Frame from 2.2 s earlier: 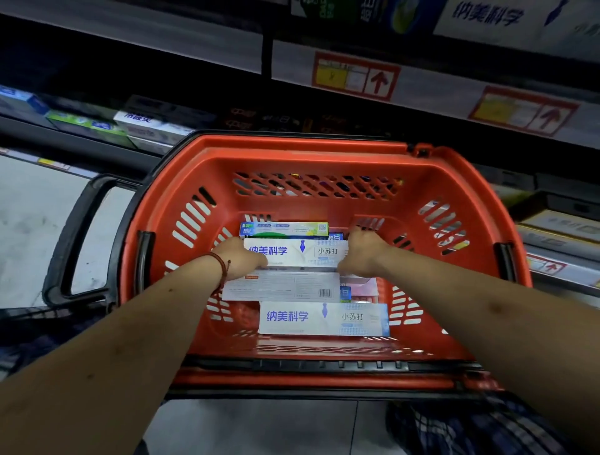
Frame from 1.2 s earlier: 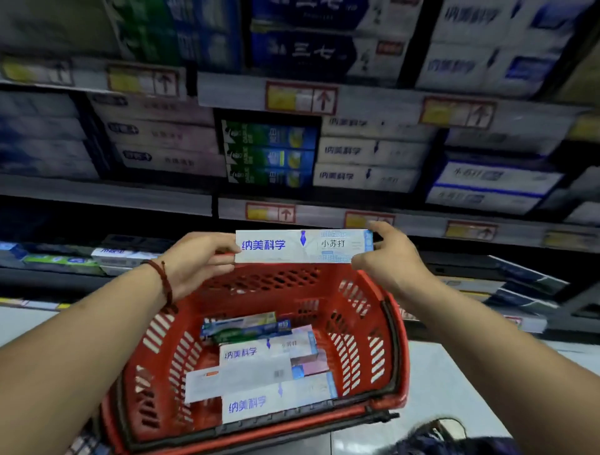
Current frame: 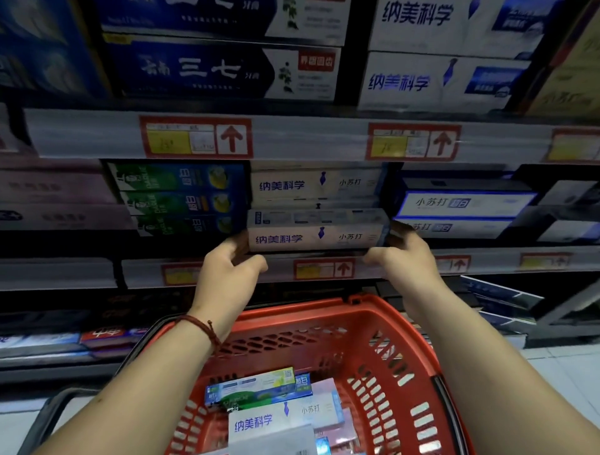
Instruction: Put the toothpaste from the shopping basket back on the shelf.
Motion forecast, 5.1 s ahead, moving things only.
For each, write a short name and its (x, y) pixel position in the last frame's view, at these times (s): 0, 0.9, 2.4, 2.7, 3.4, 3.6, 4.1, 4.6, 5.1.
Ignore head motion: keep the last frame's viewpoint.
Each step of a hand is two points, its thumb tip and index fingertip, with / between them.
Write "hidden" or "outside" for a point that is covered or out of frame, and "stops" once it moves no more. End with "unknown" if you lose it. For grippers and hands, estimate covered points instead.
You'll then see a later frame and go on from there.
white 纳美科学 toothpaste box: outside outside (284, 373) (291, 298) (295, 252) (300, 243) (315, 209) (319, 206) (322, 206)
left hand: (263, 260)/(268, 232) (259, 395)/(264, 403) (203, 364)/(209, 369) (193, 305)/(202, 308) (210, 253)/(216, 235) (226, 241)/(231, 228) (254, 232)/(250, 204) (259, 237)/(260, 211) (264, 245)/(265, 222)
right hand: (367, 256)/(376, 231) (284, 366)/(289, 372) (356, 331)/(348, 343) (381, 263)/(371, 277) (384, 233)/(372, 237) (384, 227)/(376, 225) (391, 224)/(389, 211) (379, 229)/(384, 207) (385, 231)/(388, 217)

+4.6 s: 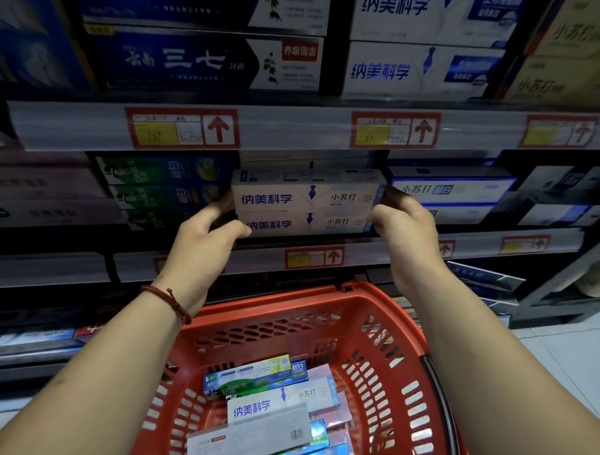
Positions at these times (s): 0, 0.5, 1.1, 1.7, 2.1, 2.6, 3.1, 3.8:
green and blue Darlie toothpaste box: (248, 375) (248, 375) (248, 375) (248, 375) (248, 375) (247, 377) (249, 367) (173, 277)
left hand: (249, 227)/(250, 202) (255, 235)/(255, 213) (256, 237)/(256, 215) (260, 332)/(257, 301) (235, 400)/(222, 390) (223, 396)/(223, 400) (203, 379)/(209, 372) (75, 309)/(92, 293)
right hand: (366, 216)/(370, 195) (371, 218)/(374, 205) (356, 227)/(369, 207) (271, 327)/(277, 280) (266, 396)/(281, 354) (274, 420)/(284, 384) (294, 374)/(294, 366) (255, 267)/(248, 246)

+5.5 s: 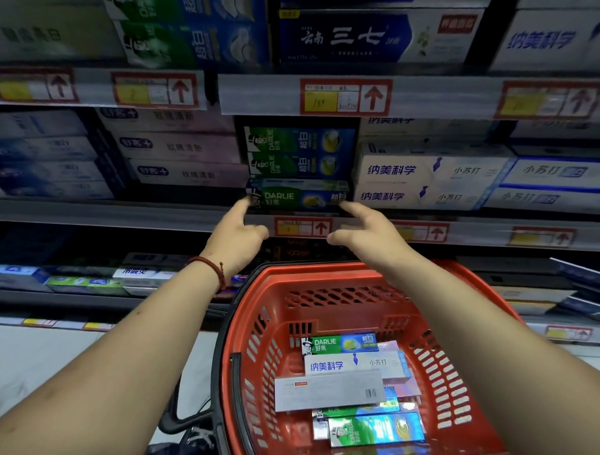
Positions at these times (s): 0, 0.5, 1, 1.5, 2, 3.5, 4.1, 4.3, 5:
white toothpaste box with blue edges: (329, 390) (329, 390) (329, 390) (335, 364) (329, 293) (474, 207) outside outside (593, 140)
left hand: (265, 230)/(249, 196) (318, 317)/(322, 324) (308, 373)/(301, 378) (306, 351)/(302, 354) (282, 293)/(284, 294) (395, 246)/(414, 195) (554, 195)/(568, 145) (575, 175)/(572, 130) (537, 160)/(531, 157)
right hand: (329, 235)/(340, 198) (342, 327)/(337, 299) (375, 374)/(373, 368) (376, 355)/(379, 359) (390, 274)/(391, 292) (588, 215)/(590, 192) outside outside outside

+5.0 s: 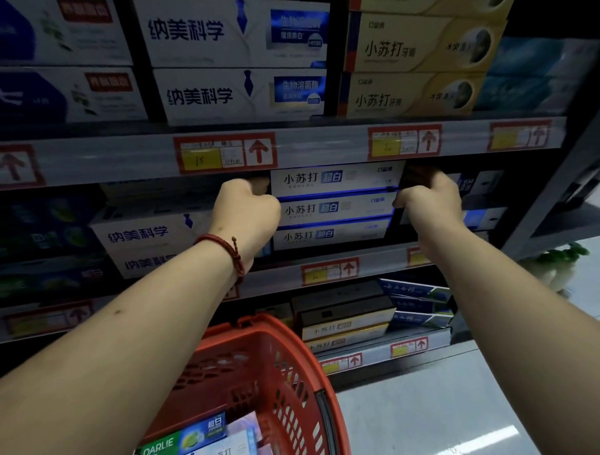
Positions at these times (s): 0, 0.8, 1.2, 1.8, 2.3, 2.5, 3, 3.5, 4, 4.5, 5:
green and blue Darlie toothpaste box: (181, 438) (181, 438) (181, 438) (181, 438) (186, 438) (183, 441) (153, 404) (50, 347) (21, 296) (14, 254) (32, 257)
left hand: (265, 207)/(268, 204) (102, 353)/(99, 295) (80, 423)/(83, 376) (110, 438)/outside (114, 439)/outside (122, 439)/(124, 454) (54, 412)/(62, 420) outside outside outside outside
right hand: (397, 200)/(402, 177) (181, 314)/(214, 261) (124, 402)/(153, 354) (176, 406)/(189, 407) (203, 394)/(224, 409) (198, 396)/(218, 409) (176, 360)/(194, 375) (81, 304)/(103, 318) (62, 279)/(60, 278) (47, 272)/(93, 243) (45, 279)/(80, 240)

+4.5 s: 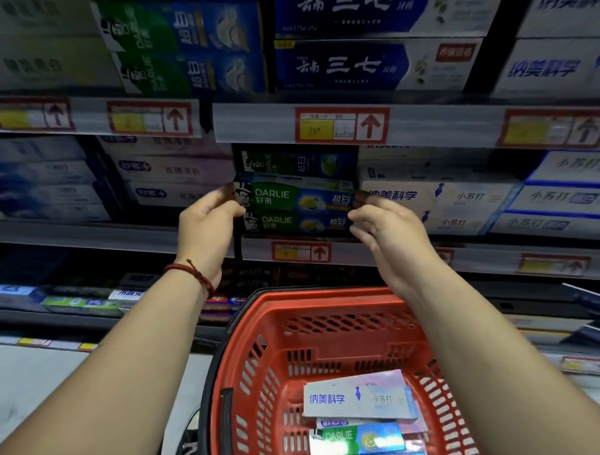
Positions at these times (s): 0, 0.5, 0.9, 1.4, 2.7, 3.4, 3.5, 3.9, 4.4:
green and blue Darlie toothpaste box: (358, 438) (358, 438) (358, 438) (358, 438) (364, 444) (369, 422) (367, 413) (337, 313) (296, 219)
left hand: (242, 210)/(248, 191) (258, 226)/(245, 200) (258, 233)/(254, 216) (268, 234)/(261, 211) outside (318, 424)/(319, 413) (310, 408)/(312, 396) (278, 327)/(286, 300) (224, 238)/(242, 218)
right hand: (350, 215)/(361, 197) (338, 220)/(351, 193) (334, 233)/(343, 217) (333, 230)/(340, 213) (402, 446)/(405, 431) (390, 395)/(401, 400) (396, 383)/(403, 387) (391, 299)/(391, 304) (355, 214)/(363, 193)

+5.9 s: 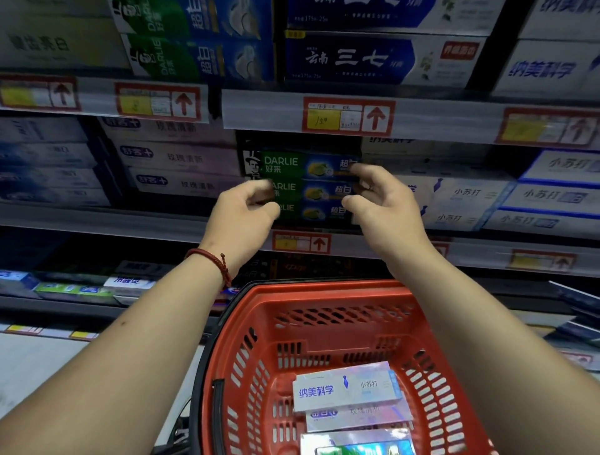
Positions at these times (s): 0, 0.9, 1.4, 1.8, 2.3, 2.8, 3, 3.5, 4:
green and blue Darlie toothpaste box: (364, 449) (364, 449) (364, 449) outside (367, 424) (320, 293) (298, 243) (297, 153) (300, 142)
left hand: (276, 205)/(272, 182) (344, 389)/(345, 395) (349, 430)/(328, 433) (349, 426)/(326, 429) (340, 394)/(331, 408) (265, 279)/(266, 278) (238, 223)/(239, 221) (230, 168)/(229, 135) (248, 171)/(245, 135)
right hand: (347, 197)/(350, 164) (371, 370)/(375, 379) (383, 420)/(389, 426) (389, 424)/(394, 427) (385, 387)/(391, 397) (375, 277)/(374, 293) (362, 234)/(361, 252) (367, 165)/(370, 139) (354, 171)/(365, 144)

